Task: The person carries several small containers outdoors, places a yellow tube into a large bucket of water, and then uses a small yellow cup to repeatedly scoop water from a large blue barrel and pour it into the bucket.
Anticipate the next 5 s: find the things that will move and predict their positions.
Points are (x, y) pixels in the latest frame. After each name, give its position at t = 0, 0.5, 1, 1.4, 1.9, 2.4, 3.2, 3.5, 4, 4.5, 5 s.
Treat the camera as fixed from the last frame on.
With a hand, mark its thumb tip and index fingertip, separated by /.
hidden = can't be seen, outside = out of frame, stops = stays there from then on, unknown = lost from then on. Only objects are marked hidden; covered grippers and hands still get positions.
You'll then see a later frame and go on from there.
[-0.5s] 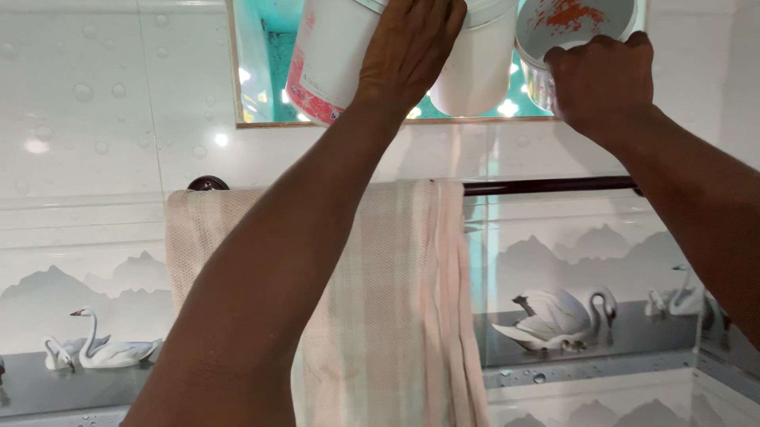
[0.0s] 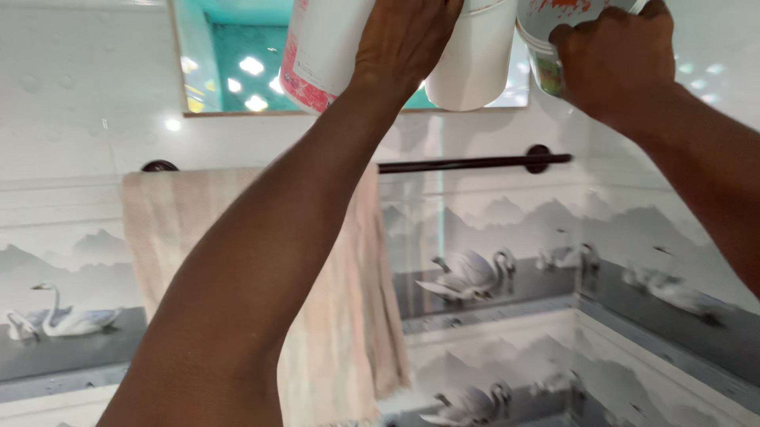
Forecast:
white tub with pink label: (337, 71) (436, 87) (514, 176) (521, 301) outside hidden hidden hidden hidden hidden hidden
plain white tub: (484, 72) (643, 86) outside outside hidden hidden hidden hidden hidden hidden hidden
tub with green label: (564, 42) outside outside outside hidden hidden hidden hidden hidden hidden hidden
right hand: (569, 71)/(578, 54) outside outside outside unknown

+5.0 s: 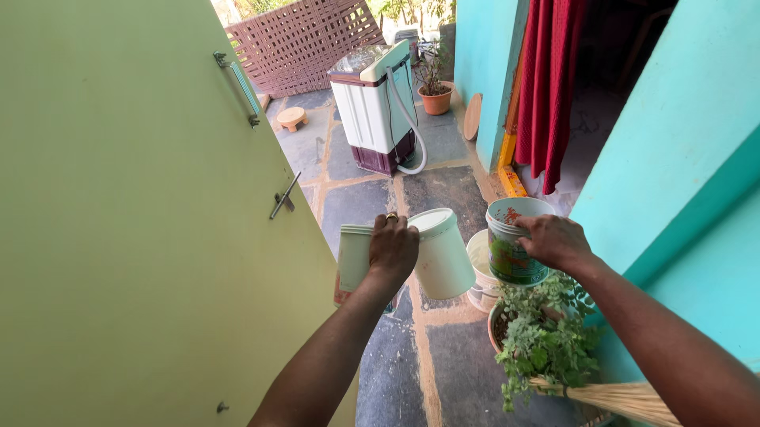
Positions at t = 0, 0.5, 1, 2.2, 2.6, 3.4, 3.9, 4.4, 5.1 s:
white tub with pink label: (355, 263) (328, 224) (332, 211) (349, 192) (341, 176) (327, 154) (287, 142) (264, 132) (231, 113)
plain white tub: (442, 256) (407, 219) (405, 206) (400, 180) (388, 164) (361, 132) (319, 121) (293, 114) (254, 98)
tub with green label: (519, 241) (474, 206) (470, 193) (439, 173) (421, 158) (389, 123) (345, 107) (317, 95) (277, 85)
round white lid: (431, 221) (399, 186) (399, 175) (392, 161) (379, 146) (346, 124) (304, 115) (280, 108) (241, 92)
left hand: (410, 235)/(406, 239) (380, 199)/(379, 201) (379, 188)/(377, 191) (383, 172)/(379, 171) (369, 155)/(368, 158) (345, 134)/(342, 136) (304, 124)/(301, 125) (279, 114)/(276, 115) (241, 98)/(238, 99)
right hand: (519, 242)/(517, 224) (476, 208)/(475, 194) (471, 195)/(468, 181) (440, 175)/(437, 166) (422, 158)/(419, 153) (389, 120)/(387, 117) (346, 105)/(344, 102) (318, 94)/(315, 92) (277, 84)/(275, 83)

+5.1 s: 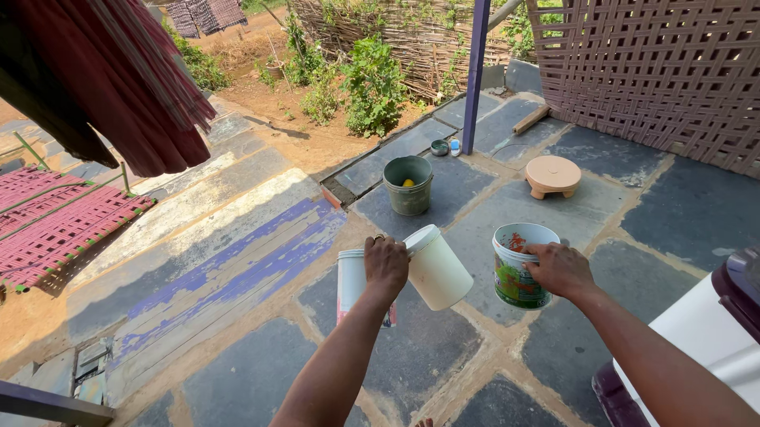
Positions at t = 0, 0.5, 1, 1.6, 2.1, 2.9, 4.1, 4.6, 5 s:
white tub with pink label: (354, 286) (359, 194) (394, 146) (401, 109) (403, 80) (430, 40) (410, 77) (422, 108) (425, 135)
plain white tub: (437, 270) (425, 179) (451, 130) (448, 91) (447, 64) (473, 20) (429, 57) (434, 88) (435, 116)
tub with green label: (524, 264) (507, 181) (516, 134) (497, 97) (486, 73) (493, 84) (447, 75) (451, 101) (456, 132)
round white lid: (419, 240) (416, 176) (435, 139) (431, 109) (431, 87) (450, 49) (408, 93) (419, 125) (427, 150)
left hand: (408, 255)/(400, 253) (401, 172)/(396, 172) (430, 128)/(425, 127) (431, 91)/(426, 92) (431, 64)/(427, 66) (458, 27)/(452, 29) (422, 64)/(422, 67) (430, 97)/(429, 100) (436, 126)/(435, 129)
right hand: (527, 265)/(526, 252) (505, 176)/(505, 168) (516, 126)/(516, 120) (497, 88)/(495, 83) (486, 64)/(485, 59) (487, 68)/(484, 68) (450, 69)/(446, 70) (455, 94)/(451, 97) (459, 127)/(456, 129)

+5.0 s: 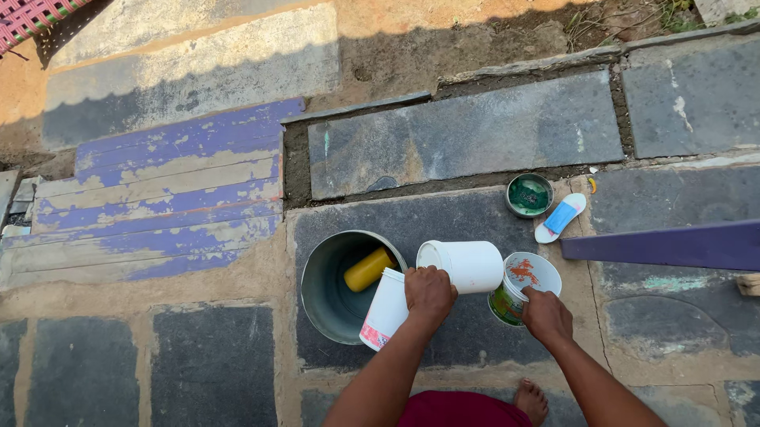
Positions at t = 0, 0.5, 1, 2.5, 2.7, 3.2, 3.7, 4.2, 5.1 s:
white tub with pink label: (385, 311) (417, 286) (422, 283) (417, 233) (428, 237) (431, 236) (418, 236) stops
plain white tub: (465, 266) (475, 251) (466, 248) (473, 251) (473, 251) (464, 248) stops
tub with green label: (525, 286) (523, 264) (509, 249) (513, 249) (513, 249) (518, 255) (496, 235) (507, 236) (507, 236)
round white lid: (432, 260) (448, 250) (439, 250) hidden (456, 196) stops
large grey-green bucket: (348, 286) (348, 286) (348, 286) (348, 286) (348, 286) (348, 286) (348, 286) (350, 287) (394, 288)
left hand: (450, 287)/(439, 292) (461, 268)/(458, 266) (458, 262)/(456, 262) (442, 237)/(442, 235) (444, 253)/(445, 252) (425, 247)/(424, 244) (433, 254)/(431, 245) (355, 243)/(345, 230) (363, 250)/(361, 239)
right hand: (528, 304)/(523, 293) (518, 280)/(517, 274) (496, 275)/(495, 257) (485, 276)/(486, 265) (484, 276)/(485, 265) (488, 268)/(500, 259) (473, 257)/(479, 238) (391, 275)/(378, 259) (422, 287)/(413, 274)

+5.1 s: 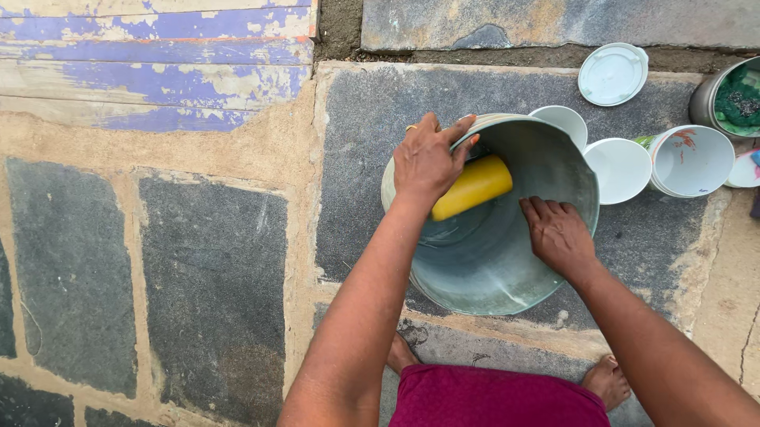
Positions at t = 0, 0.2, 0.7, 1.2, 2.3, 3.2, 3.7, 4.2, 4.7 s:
large grey-green bucket: (493, 213) (506, 218) (520, 221) (500, 217) (438, 219) stops
tall yellow cup: (473, 187) (483, 204) (494, 231) (504, 185) (757, 285) outside (673, 203) outside outside
left hand: (475, 142)/(474, 119) (519, 143)/(509, 119) (558, 154)/(547, 139) (493, 133)/(489, 117) (661, 306)/(754, 195) (664, 281)/outside (632, 248)/(605, 136) (625, 161)/(623, 151) (688, 152)/(686, 144)
right hand: (537, 220)/(525, 197) (497, 204)/(530, 167) (490, 220)/(495, 212) (503, 197)/(510, 185) (683, 209)/(717, 147) (706, 184)/(727, 152) (689, 171)/(703, 162) outside/(727, 232) outside/(754, 172)

